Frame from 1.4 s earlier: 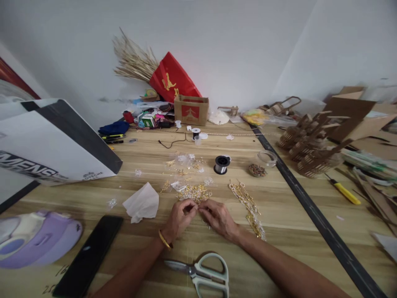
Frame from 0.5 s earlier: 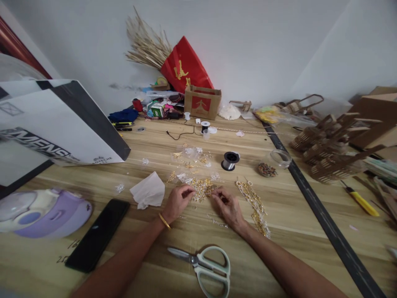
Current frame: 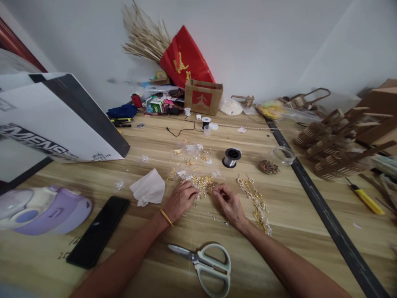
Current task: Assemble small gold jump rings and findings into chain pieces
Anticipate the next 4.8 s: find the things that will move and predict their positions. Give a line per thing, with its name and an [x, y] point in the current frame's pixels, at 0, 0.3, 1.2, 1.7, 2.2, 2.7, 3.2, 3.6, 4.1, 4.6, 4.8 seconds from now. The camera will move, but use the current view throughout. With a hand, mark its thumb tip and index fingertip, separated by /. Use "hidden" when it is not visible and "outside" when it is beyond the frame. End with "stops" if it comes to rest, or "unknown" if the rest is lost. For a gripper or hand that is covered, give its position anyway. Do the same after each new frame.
right hand: [214, 192]/[213, 194] [214, 193]/[213, 195] [222, 185]/[221, 188] [225, 182]/[225, 186] [209, 208]/[205, 209] [204, 216]/[203, 217] stops

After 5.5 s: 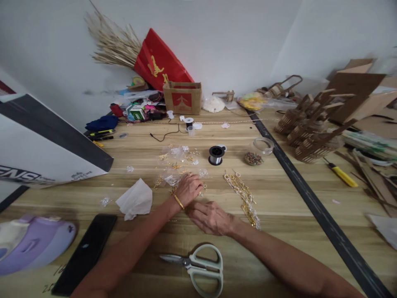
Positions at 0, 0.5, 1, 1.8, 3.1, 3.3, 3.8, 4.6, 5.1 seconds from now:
tiny gold finding: hidden [196, 184] [188, 191] [188, 194] [193, 197] stops
left hand: [202, 186]/[201, 190] [196, 185]/[197, 188] [187, 191]/[189, 192] [187, 194]/[189, 194] [193, 199]/[193, 198] stops
right hand: [193, 218]/[193, 219] [193, 217]/[192, 218] [193, 217]/[191, 218] [197, 200]/[197, 203] [197, 199]/[197, 201] [197, 200]/[197, 203] stops

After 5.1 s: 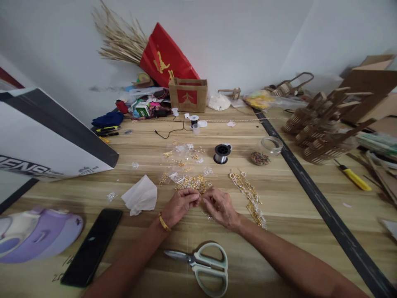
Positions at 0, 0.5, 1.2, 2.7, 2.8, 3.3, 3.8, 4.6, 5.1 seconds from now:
left hand: [200, 197]/[199, 196] [200, 198]/[199, 197] [200, 198]/[199, 199] [199, 198]/[200, 198] [200, 199]/[200, 198] [199, 197]/[200, 198] [197, 196]/[198, 199] [198, 196]/[199, 200] [175, 199]/[177, 202]

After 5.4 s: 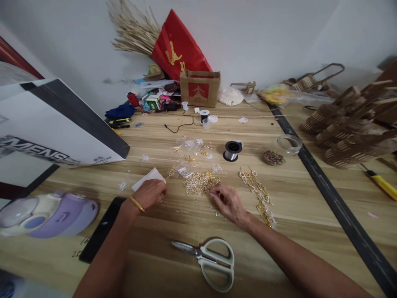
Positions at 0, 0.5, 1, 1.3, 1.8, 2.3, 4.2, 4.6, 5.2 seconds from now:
left hand: [161, 193]/[163, 195] [162, 192]/[162, 195] [171, 187]/[171, 190] [180, 184]/[181, 188] [192, 188]/[193, 191] [194, 192]/[196, 194] [198, 191]/[198, 195] stops

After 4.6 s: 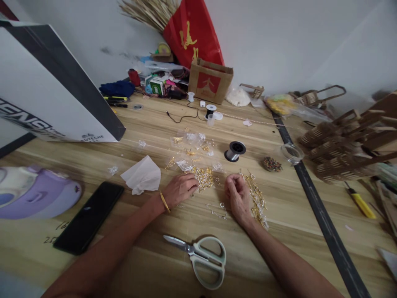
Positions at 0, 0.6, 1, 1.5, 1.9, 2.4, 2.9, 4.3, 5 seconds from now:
left hand: [197, 186]/[196, 189] [198, 186]/[198, 189] [203, 189]/[215, 186] [214, 190]/[222, 187] [213, 192]/[221, 189] [212, 193]/[220, 189] [209, 196]/[219, 192] [205, 191]/[211, 191] [205, 192]/[211, 195]
right hand: [229, 180]/[227, 182] [215, 192]/[214, 193] [204, 207]/[199, 207] [206, 210]/[203, 211] [206, 210]/[203, 211] [204, 210]/[203, 211] [205, 210]/[203, 211] [202, 214]/[201, 214] [204, 210]/[200, 209]

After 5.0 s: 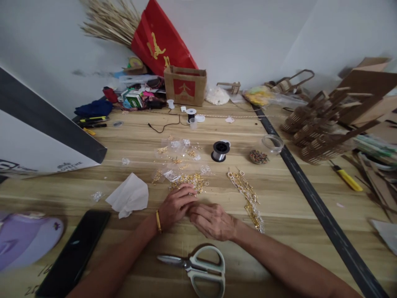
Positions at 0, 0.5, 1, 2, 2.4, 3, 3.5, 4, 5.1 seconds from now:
left hand: [193, 201]/[200, 203] [193, 201]/[199, 202] [192, 202]/[196, 202] [179, 190]/[180, 192] [186, 194]/[186, 197] [185, 194]/[185, 197] [175, 188]/[175, 190] [177, 191]/[178, 192] [171, 192]/[172, 195]

